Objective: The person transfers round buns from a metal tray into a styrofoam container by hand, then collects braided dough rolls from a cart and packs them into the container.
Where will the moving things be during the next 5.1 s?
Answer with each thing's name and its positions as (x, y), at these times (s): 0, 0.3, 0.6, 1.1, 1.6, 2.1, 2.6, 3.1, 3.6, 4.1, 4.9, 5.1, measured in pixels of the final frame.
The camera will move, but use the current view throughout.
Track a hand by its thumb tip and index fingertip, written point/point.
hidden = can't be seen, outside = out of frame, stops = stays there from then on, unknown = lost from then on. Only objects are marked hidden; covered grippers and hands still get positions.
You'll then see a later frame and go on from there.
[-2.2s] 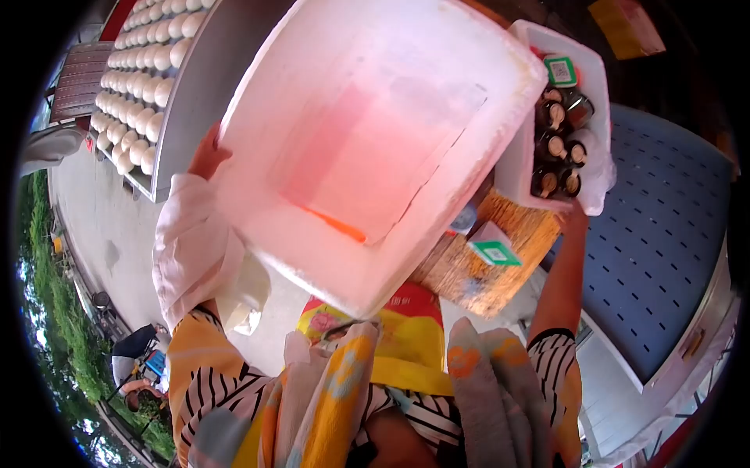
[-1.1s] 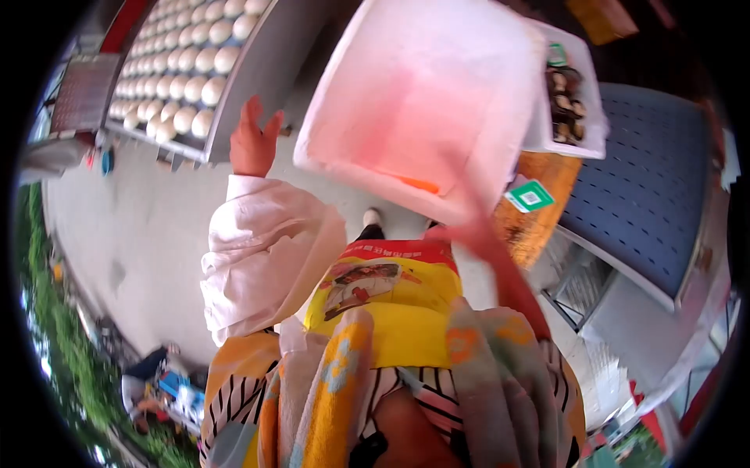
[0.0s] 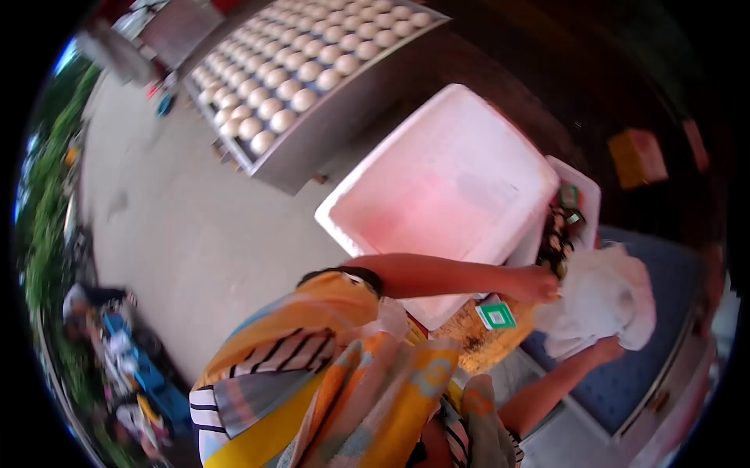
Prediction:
white cloth: (598, 302) (572, 244) (576, 247) (579, 237) stops
row of white round buns: hidden hidden hidden hidden hidden hidden hidden (212, 91) (242, 115) (245, 123) (243, 116) (236, 110)
left hand: (550, 303)/(551, 296) (362, 231)/(365, 224) (297, 245)/(301, 242) (225, 241)/(227, 232) (180, 171)/(181, 161) (229, 120)/(231, 109) (214, 90)/(219, 80) (202, 94)/(208, 78) (208, 85)/(212, 70) (233, 125)/(245, 109) (233, 113)/(244, 103) (226, 110)/(234, 92)
right hand: (622, 319)/(631, 321) (571, 260)/(582, 253) (578, 259)/(592, 250) (268, 174)/(272, 155) (227, 140)/(231, 119) (223, 137)/(230, 122) (225, 115)/(239, 105) (223, 74)/(230, 61) (246, 144)/(257, 127) (247, 145)/(258, 125) (249, 135)/(254, 116) (243, 135)/(253, 110)

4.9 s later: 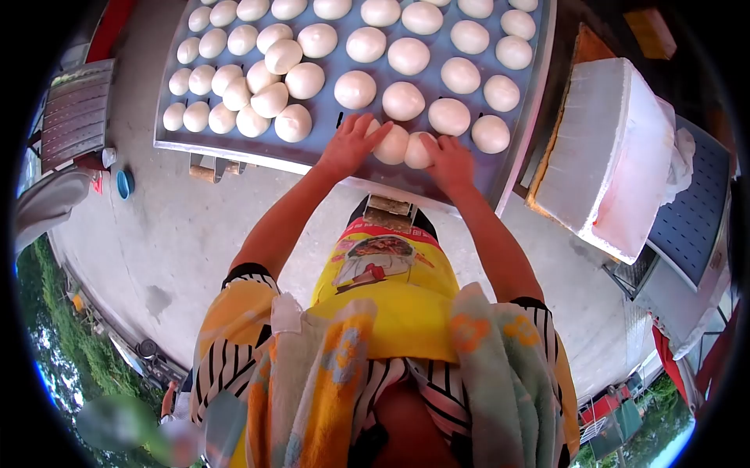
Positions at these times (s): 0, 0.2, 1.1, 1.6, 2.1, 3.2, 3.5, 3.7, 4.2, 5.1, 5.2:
row of white round buns: (401, 145) (391, 143) (371, 137) (368, 136) (370, 134) (618, 218) (586, 204) (590, 203) (592, 202) (593, 211) (593, 212)
left hand: (367, 146)/(393, 124) (358, 151)/(374, 116) (314, 135)/(323, 118) (335, 148)/(348, 110) (347, 151)/(361, 115) (604, 217)/(613, 202) (576, 212)/(580, 190) (576, 199)/(579, 179) (588, 199)/(588, 186) (442, 140)/(430, 104) (367, 113)/(348, 79)
right hand: (428, 168)/(423, 137) (427, 176)/(427, 132) (409, 178)/(419, 132) (407, 172)/(399, 127) (395, 155)/(383, 123) (623, 230)/(618, 209) (592, 223)/(586, 198) (603, 219)/(596, 197) (597, 217)/(594, 195) (531, 180)/(536, 145) (493, 162)/(494, 124)

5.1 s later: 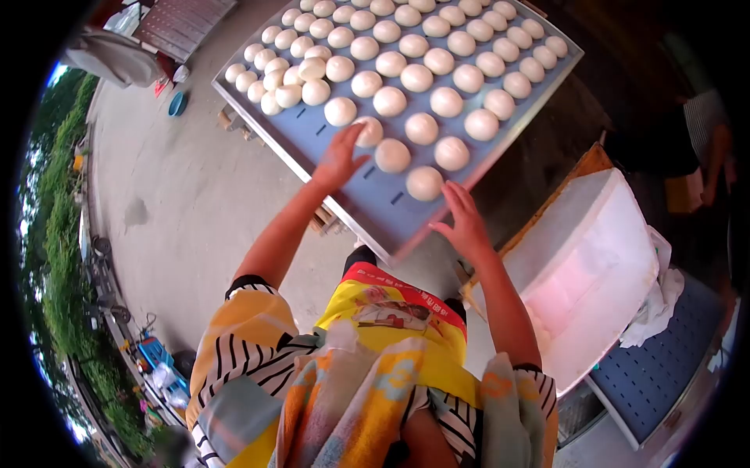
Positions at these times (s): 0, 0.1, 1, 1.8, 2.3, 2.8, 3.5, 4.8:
row of white round buns: (379, 145) (371, 135) (365, 134) (357, 137) (532, 279) (543, 302) (525, 303) (540, 311)
left hand: (367, 159)/(364, 124) (332, 125)/(329, 94) (324, 125)/(351, 101) (334, 126)/(353, 110) (511, 267)/(554, 256) (539, 300)/(554, 288) (520, 294)/(535, 280) (528, 298)/(536, 260)
right hand: (435, 225)/(446, 188) (412, 203)/(420, 165) (378, 170)/(388, 131) (362, 149)/(365, 127) (545, 314)/(563, 281) (557, 322)/(561, 302) (532, 328)/(544, 306) (517, 291)/(524, 271)

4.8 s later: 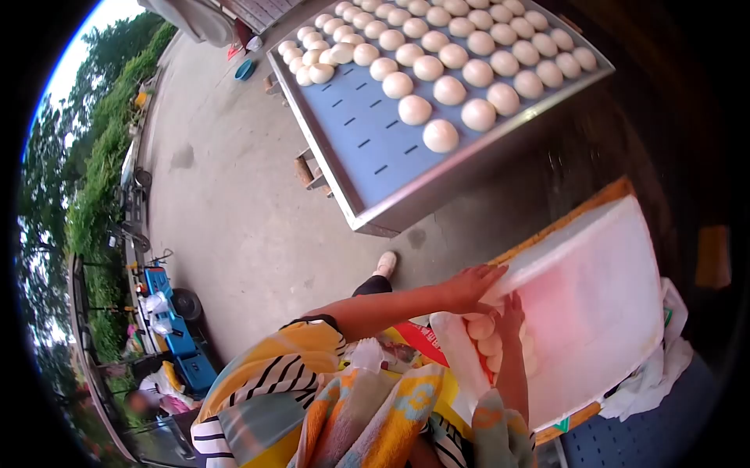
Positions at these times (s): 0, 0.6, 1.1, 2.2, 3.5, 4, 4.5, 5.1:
row of white round buns: hidden (315, 49) (329, 61) (343, 99) (345, 99) (346, 100) (338, 91) (332, 81)
left hand: (488, 304)/(505, 261) (301, 89)/(292, 68) (332, 83)/(331, 65) (322, 70)/(326, 46) (335, 100)/(349, 85) (334, 76)/(347, 56) (303, 80)/(321, 58) (321, 88)/(338, 65)
right hand: (495, 309)/(508, 289) (328, 65)/(336, 46) (338, 64)/(342, 53) (343, 125)/(363, 100) (355, 142)/(372, 111) (347, 134)/(367, 103) (345, 129)/(368, 97) (347, 126)/(361, 95)

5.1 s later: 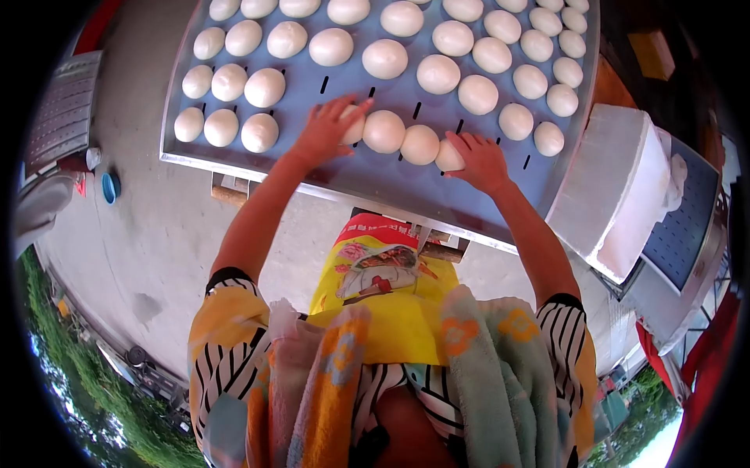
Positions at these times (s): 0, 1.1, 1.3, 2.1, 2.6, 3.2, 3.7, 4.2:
row of white round buns: (402, 138) (613, 249) (641, 250) (590, 193) (588, 192) hidden hidden hidden
row of white round buns: (457, 84) (457, 84) (457, 84) (457, 84) (457, 84) (457, 84) (472, 92) (457, 84)
left hand: (347, 146)/(370, 101) (613, 264)/(644, 254) (641, 256)/(661, 250) (593, 198)/(598, 184) (592, 208)/(593, 182) (541, 163)/(549, 134) (392, 69)/(400, 26) (407, 74)/(425, 46)
right hand: (450, 177)/(445, 130) (626, 278)/(639, 255) (645, 277)/(656, 254) (603, 209)/(605, 193) (601, 214)/(605, 192) (598, 199)/(608, 168) (527, 146)/(530, 107) (503, 134)/(510, 103)

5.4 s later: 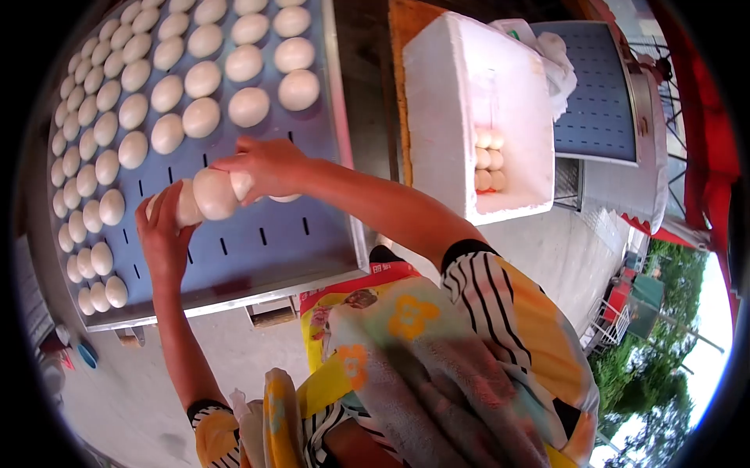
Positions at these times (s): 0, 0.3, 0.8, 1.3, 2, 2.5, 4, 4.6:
row of white round buns: (209, 194) (480, 156) (509, 118) (469, 114) (470, 113) (501, 108) hidden hidden
left hand: (192, 225)/(178, 184) (432, 175)/(464, 131) (489, 125)/(497, 106) (450, 122)/(452, 103) (457, 126)/(452, 101) (505, 123)/(502, 100) (101, 313)/(79, 304) (97, 313)/(85, 290)
right hand: (248, 205)/(217, 171) (490, 175)/(481, 129) (514, 129)/(504, 108) (477, 126)/(468, 107) (474, 128)/(471, 106) (504, 110)/(512, 93) (142, 307)/(117, 283) (116, 304)/(99, 293)

